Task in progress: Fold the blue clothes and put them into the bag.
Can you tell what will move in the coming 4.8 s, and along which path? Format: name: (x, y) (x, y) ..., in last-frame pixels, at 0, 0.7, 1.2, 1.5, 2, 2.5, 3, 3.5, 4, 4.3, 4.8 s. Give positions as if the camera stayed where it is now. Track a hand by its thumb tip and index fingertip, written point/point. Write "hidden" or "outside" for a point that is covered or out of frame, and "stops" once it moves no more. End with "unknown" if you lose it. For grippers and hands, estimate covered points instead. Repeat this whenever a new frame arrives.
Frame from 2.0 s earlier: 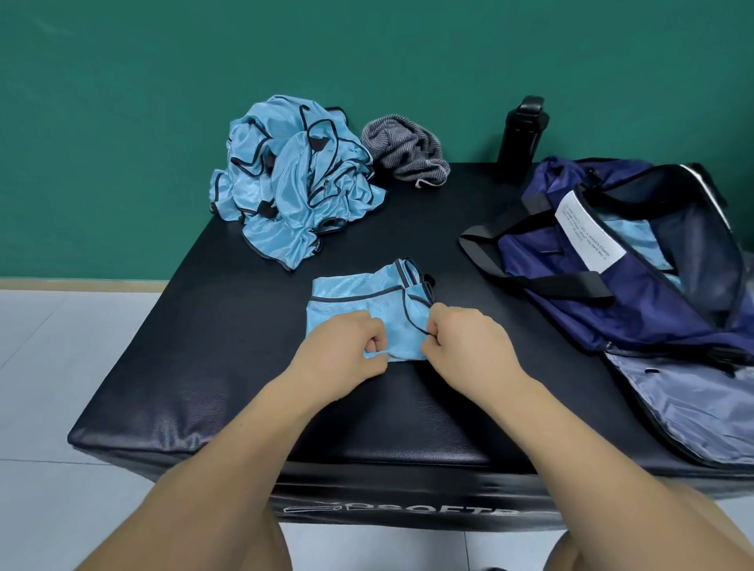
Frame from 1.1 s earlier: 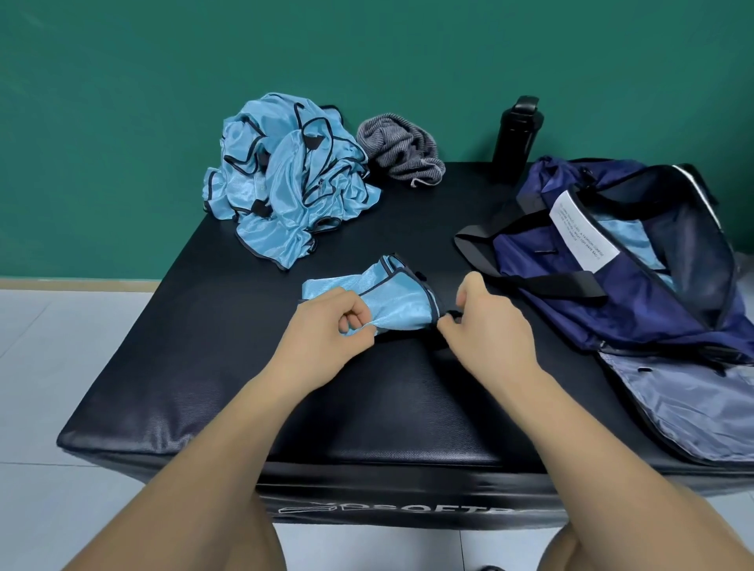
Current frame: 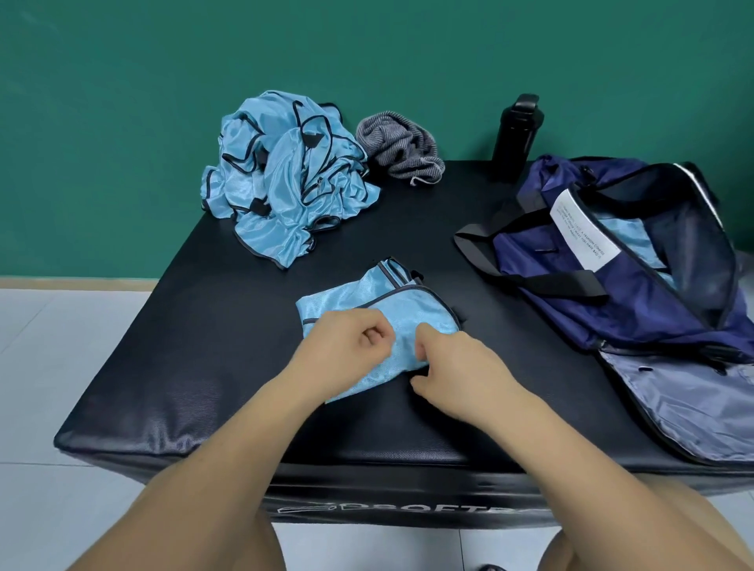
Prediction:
folded light blue sports bib: (377, 324) (386, 341) (399, 335) (396, 330) (396, 321) (404, 311) (398, 331) (391, 338) (391, 338) (391, 337) (413, 319)
left hand: (382, 343)/(389, 347) (330, 343)/(333, 340) (385, 383)/(381, 368) (390, 402)/(392, 381) (386, 363)/(386, 360) (381, 350)/(370, 339) (360, 298)/(346, 326) (345, 301)/(328, 334) (354, 302)/(341, 324) (388, 312)/(362, 308) (424, 309)/(411, 294)
right hand: (423, 373)/(426, 356) (450, 317)/(457, 331) (424, 342)/(426, 339) (399, 391)/(408, 371) (412, 385)/(414, 362) (434, 314)/(447, 318) (432, 298)/(441, 316) (442, 298)/(455, 319) (448, 310)/(457, 303) (450, 317)/(450, 300) (451, 268)/(434, 268)

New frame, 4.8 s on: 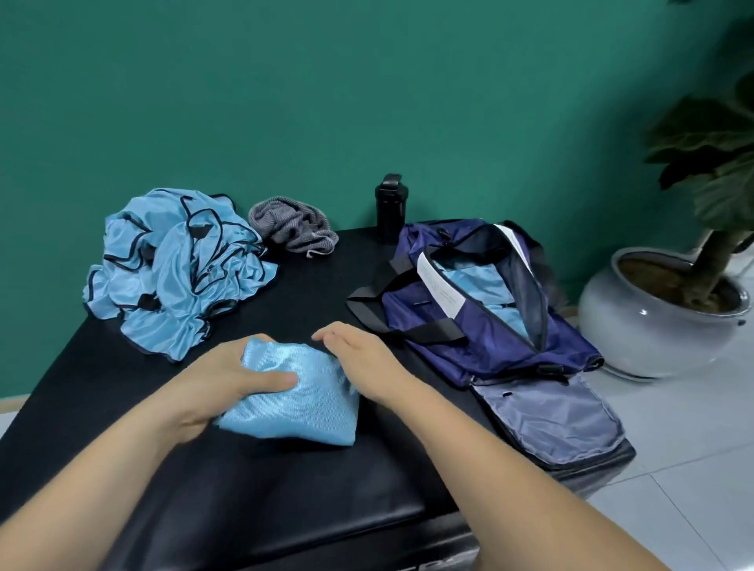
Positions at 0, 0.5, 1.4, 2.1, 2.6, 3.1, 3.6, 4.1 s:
folded light blue sports bib: (295, 394) (434, 268) (464, 265) (453, 261) (452, 260) (440, 256) (436, 265) (444, 272)
left hand: (297, 385)/(287, 372) (425, 257)/(414, 238) (425, 245)/(414, 246) (426, 237)/(419, 235) stops
right hand: (328, 338)/(315, 340) (443, 272)/(435, 250) (481, 242)/(468, 245) (467, 257)/(475, 261) (460, 264)/(459, 278) (447, 269)/(452, 241) (436, 266)/(445, 259) (473, 265)/(465, 254)

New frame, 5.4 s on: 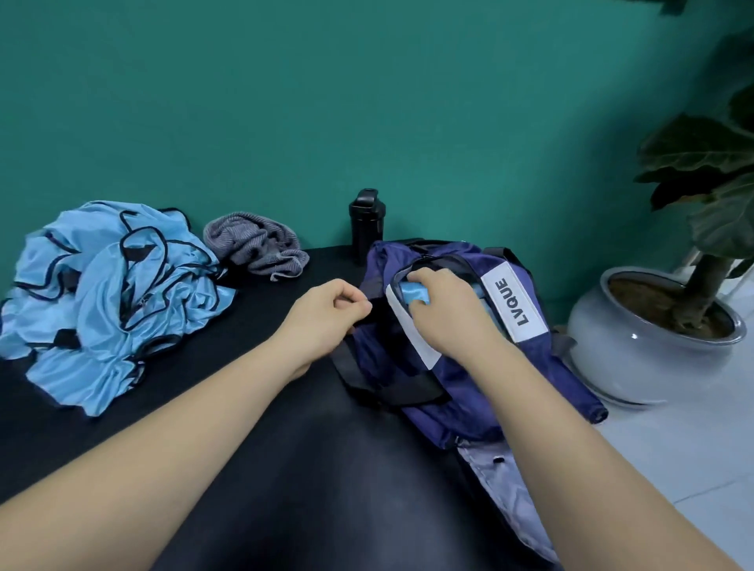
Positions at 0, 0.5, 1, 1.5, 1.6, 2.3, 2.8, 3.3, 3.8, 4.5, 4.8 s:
folded light blue sports bib: (418, 294) (456, 307) stops
light blue sports bib with black trim: hidden hidden (149, 288) (139, 296) (129, 301) (182, 390) (178, 398) (168, 403) (158, 404) (169, 413) (172, 411)
pile of light blue sports bibs: (106, 297) (106, 297) (106, 297) (106, 297) (106, 297) (106, 297) (122, 320) (96, 330) (67, 357) (73, 347) (66, 355)
left hand: (369, 304)/(367, 306) (186, 388)/(183, 376) (144, 334)/(127, 297) (141, 318)/(139, 321) (141, 331)/(141, 331) (229, 416)/(228, 421) (121, 407)/(84, 353) outside/(10, 374) outside (91, 396)/(93, 390) outside
right hand: (423, 303)/(409, 282) (281, 407)/(275, 384) (271, 421)/(266, 406) (271, 414)/(261, 400) (271, 408)/(263, 398) (250, 423)/(243, 412) (276, 430)/(252, 439) (292, 428)/(283, 448) (276, 424)/(290, 432) (286, 427)/(271, 420) (324, 408)/(321, 411)

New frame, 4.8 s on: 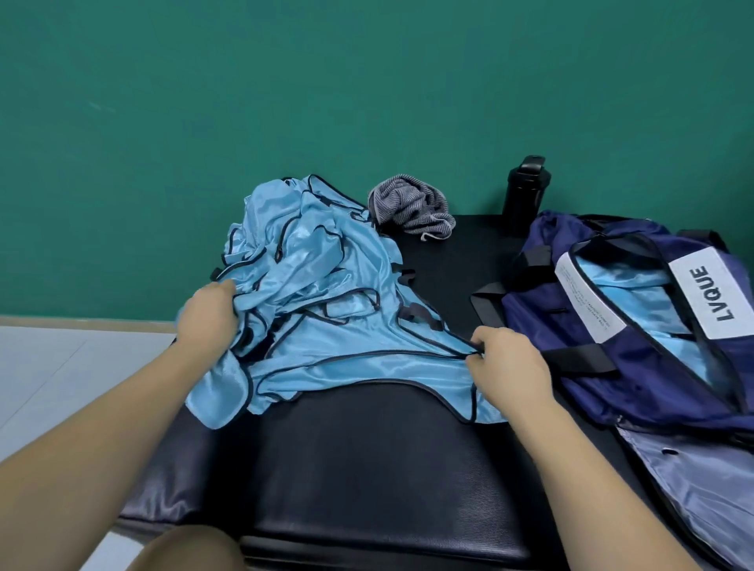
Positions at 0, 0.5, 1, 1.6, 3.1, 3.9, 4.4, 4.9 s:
light blue sports bib with black trim: (359, 330) (363, 330) (373, 326) (369, 331) (356, 382) (333, 560) outside outside
pile of light blue sports bibs: (269, 277) (259, 278) (269, 274) (252, 278) outside stops
left hand: (213, 318)/(222, 312) (295, 305)/(290, 274) (316, 312)/(343, 305) (267, 309)/(276, 300) (186, 333)/(204, 337) outside unknown
right hand: (481, 357)/(479, 359) (436, 371)/(458, 348) (437, 370)/(435, 360) (485, 394)/(475, 392) (625, 380)/(626, 384) (640, 525)/(654, 534) outside unknown

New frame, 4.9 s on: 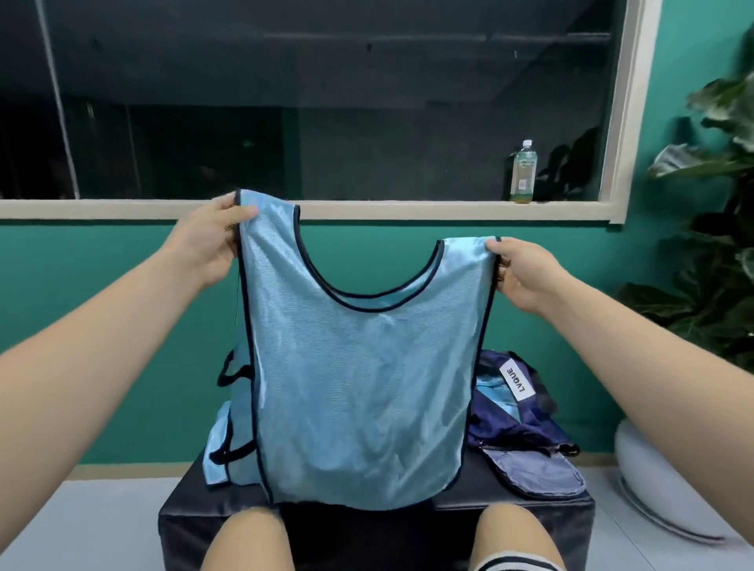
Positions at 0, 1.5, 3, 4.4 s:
light blue sports bib with black trim: (359, 383) (373, 453) (365, 453) (359, 441)
left hand: (258, 212)/(266, 204) (283, 307)/(281, 308) (315, 355)/(311, 350) (302, 464)/(306, 449)
right hand: (486, 245)/(478, 247) (437, 298)/(439, 299) (410, 354)/(414, 350) (399, 452)/(404, 436)

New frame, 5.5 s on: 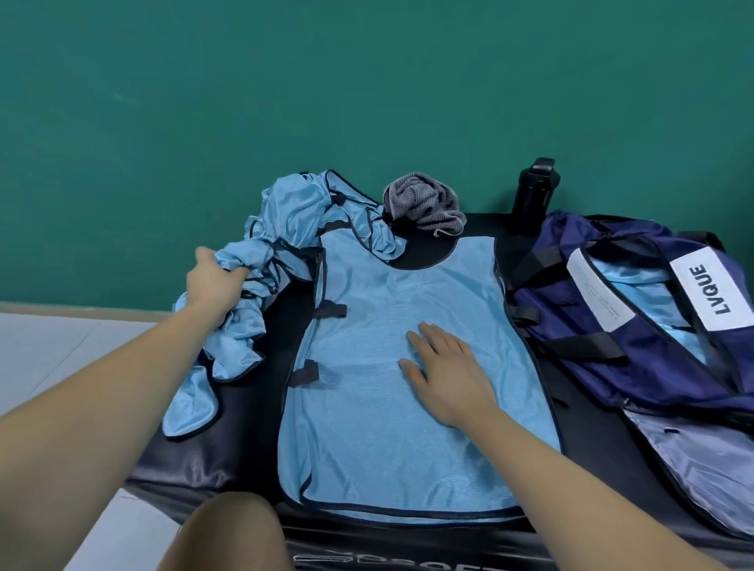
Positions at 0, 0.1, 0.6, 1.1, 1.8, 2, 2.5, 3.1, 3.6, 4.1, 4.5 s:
left hand: (241, 270)/(219, 266) (244, 277)/(223, 264) (310, 289)/(304, 252) (335, 361)/(333, 327) (283, 473)/(310, 413) (273, 471)/(300, 423) (453, 509)/(447, 473) (499, 498)/(501, 493) (495, 529)/(487, 521) (517, 544)/(496, 524) (425, 399)/(429, 375)
right hand: (407, 357)/(414, 328) (407, 357)/(415, 328) (407, 358)/(414, 329) (408, 358)/(414, 330) (457, 420)/(457, 374) (499, 434)/(498, 376) (559, 441)/(565, 434) (522, 496)/(527, 468) (586, 477)/(566, 481) (589, 504)/(557, 495) (524, 394)/(501, 371)

